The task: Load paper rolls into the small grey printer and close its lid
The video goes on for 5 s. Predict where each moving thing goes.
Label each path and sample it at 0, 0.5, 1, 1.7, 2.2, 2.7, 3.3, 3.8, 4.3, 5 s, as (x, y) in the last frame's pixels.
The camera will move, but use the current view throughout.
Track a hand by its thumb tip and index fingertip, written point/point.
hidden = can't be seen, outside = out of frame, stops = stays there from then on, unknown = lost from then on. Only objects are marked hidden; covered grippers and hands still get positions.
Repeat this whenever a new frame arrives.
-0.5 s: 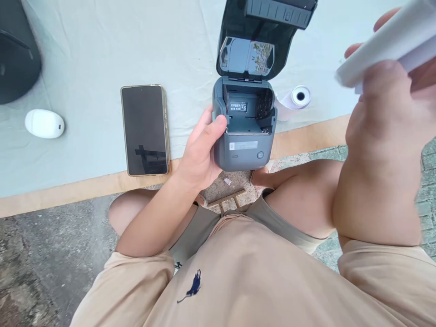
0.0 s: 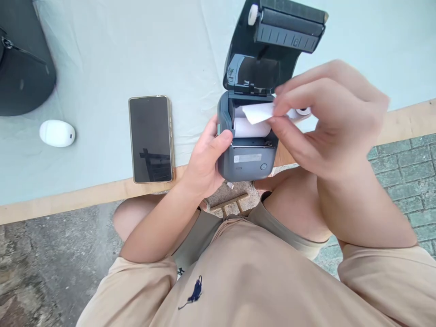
small grey label printer: (249, 136) (251, 139) (248, 141) (245, 138) (244, 139) (251, 139) (253, 144) (257, 143) (254, 140) (253, 139)
thin paper roll with wide black core: (252, 124) (254, 138) (247, 174) (245, 168) (240, 169) (257, 132) (260, 141) (307, 114) (364, 82) (338, 85)
left hand: (231, 124)/(240, 114) (250, 160)/(239, 118) (230, 139)/(241, 120) (211, 115)/(246, 118) (210, 123)/(231, 126) (229, 126)/(246, 119) (240, 138)/(249, 120) (242, 141)/(250, 125) (233, 127)/(251, 120) (231, 125)/(248, 127)
right hand: (273, 122)/(276, 125) (296, 121)/(326, 40) (266, 151)/(261, 122) (262, 167)/(255, 120) (267, 167)/(263, 119) (300, 126)/(277, 112) (258, 142)/(259, 133) unknown

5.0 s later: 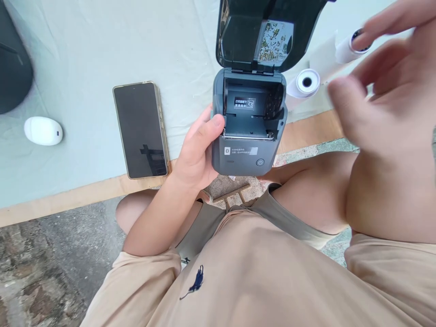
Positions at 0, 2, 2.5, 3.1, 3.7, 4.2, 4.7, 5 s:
small grey label printer: (249, 122) (243, 124) (239, 121) (243, 124) (248, 126) (245, 126) (239, 129) (250, 122)
thick paper roll with narrow core: (303, 86) hidden (240, 122) (251, 139) (248, 167) (245, 165) (249, 135) (251, 117)
left hand: (222, 106)/(243, 109) (222, 110)/(232, 102) (234, 128)/(228, 101) (248, 153)/(234, 111) (223, 118)/(234, 101) (202, 100)/(240, 102) unknown

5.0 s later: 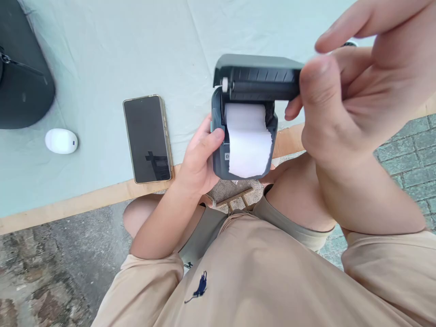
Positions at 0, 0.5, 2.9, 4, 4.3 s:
thin paper roll with wide black core: (349, 45) (349, 45) (247, 95) (243, 131) (244, 158)
thick paper roll with narrow core: (246, 125) (254, 131) (288, 93) stops
left hand: (218, 120)/(235, 108) (235, 129)/(240, 115) (221, 124)/(222, 105) (239, 151)/(227, 113) (233, 151)/(224, 109)
right hand: (311, 65)/(306, 66) (253, 135)/(248, 114) (260, 104)/(251, 95) (282, 95)/(266, 59) (260, 138)/(236, 106)

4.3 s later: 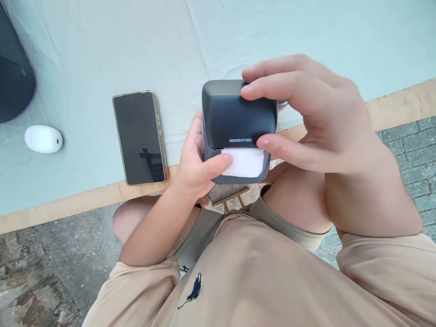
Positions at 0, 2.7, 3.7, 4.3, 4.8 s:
thin paper roll with wide black core: (243, 162) (369, 30) (357, 36) stops
thick paper roll with narrow core: (282, 104) (282, 104) (286, 100) (298, 75) (316, 81)
left hand: (232, 154)/(222, 108) (214, 125)/(220, 105) (216, 124)/(223, 102) (210, 123)/(221, 104) (208, 121)/(219, 104)
right hand: (260, 141)/(237, 106) (385, 8)/(358, 10) (289, 112)/(277, 90) (304, 59)/(305, 68) (306, 90)/(309, 75)

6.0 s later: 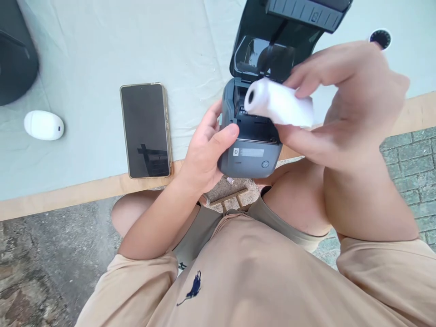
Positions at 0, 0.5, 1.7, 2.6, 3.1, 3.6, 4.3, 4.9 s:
small grey label printer: (251, 129) (253, 130) (257, 131) (247, 125) (237, 110) (235, 111) (238, 122) (246, 122)
thick paper roll with narrow core: (276, 101) (271, 106) (260, 136) (247, 168) (236, 145) (236, 152) (238, 162) (249, 121)
left hand: (237, 118)/(241, 104) (242, 125)/(240, 102) (257, 154)/(241, 105) (235, 126)/(237, 107) (233, 159)/(225, 100) (222, 140)/(224, 104) (193, 103)/(230, 105) (221, 110)/(237, 104)
right hand: (284, 128)/(296, 104) (280, 124)/(284, 108) unknown

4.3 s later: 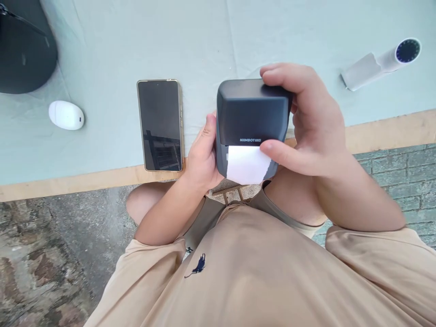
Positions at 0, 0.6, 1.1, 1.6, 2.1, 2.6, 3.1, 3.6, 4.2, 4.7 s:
small grey label printer: (252, 129) (260, 131) (259, 133) (253, 130) (254, 129) (253, 129) (255, 129) (257, 129) (252, 128) (261, 131)
thin paper roll with wide black core: (396, 56) (396, 56) (396, 56) (396, 56) (396, 56) (385, 60) (340, 76) (278, 98) (255, 126) (261, 135)
thick paper roll with narrow core: (247, 164) (262, 128) (264, 129) (291, 107) (322, 83) (317, 88) stops
left hand: (209, 105)/(244, 109) (237, 116)/(252, 110) (245, 124)/(254, 109) (231, 115)/(246, 109) (229, 114)/(246, 109) (223, 113)/(250, 112) (229, 115)/(250, 118) (245, 123)/(250, 106) (242, 126)/(245, 112) (259, 142)/(251, 117)
right hand: (262, 146)/(255, 81) (345, 59)/(346, 64) (263, 128)/(260, 108) unknown

